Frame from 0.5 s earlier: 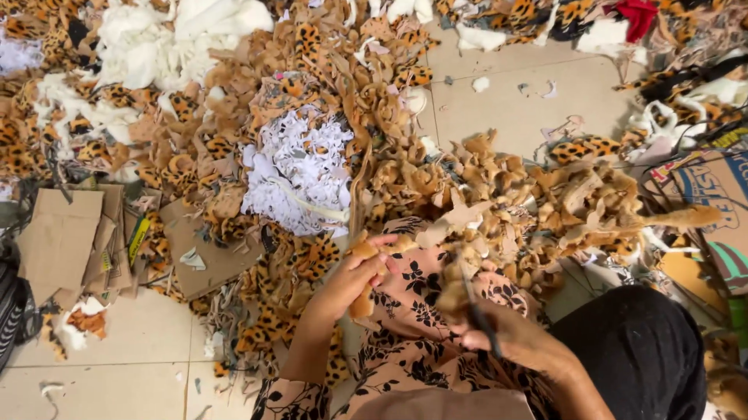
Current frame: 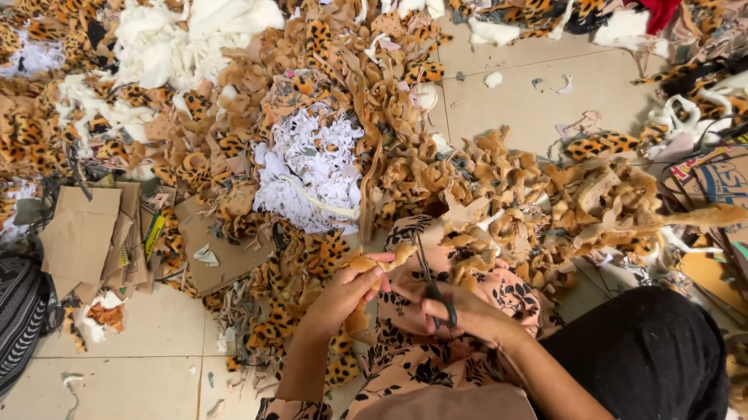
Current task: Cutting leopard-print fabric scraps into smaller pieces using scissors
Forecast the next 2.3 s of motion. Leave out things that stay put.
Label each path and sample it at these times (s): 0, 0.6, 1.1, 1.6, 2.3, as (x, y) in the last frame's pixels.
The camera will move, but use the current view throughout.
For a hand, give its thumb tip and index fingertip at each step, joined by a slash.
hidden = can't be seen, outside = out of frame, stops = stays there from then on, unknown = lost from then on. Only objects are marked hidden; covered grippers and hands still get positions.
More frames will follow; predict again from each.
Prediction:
black-handled scissors: (432, 287) (428, 316) (450, 281) (459, 267) (452, 266)
tan furry fabric scrap: (407, 250) (426, 250) (425, 251) (436, 255) (431, 261)
left hand: (379, 269)/(394, 257) (429, 286)/(437, 270) (423, 300)/(425, 301) (437, 283)/(426, 300) (436, 284)/(427, 298)
right hand: (429, 309)/(414, 310) (425, 363)/(413, 334) (441, 315)/(433, 304) (441, 299)/(439, 284) (447, 278)/(444, 291)

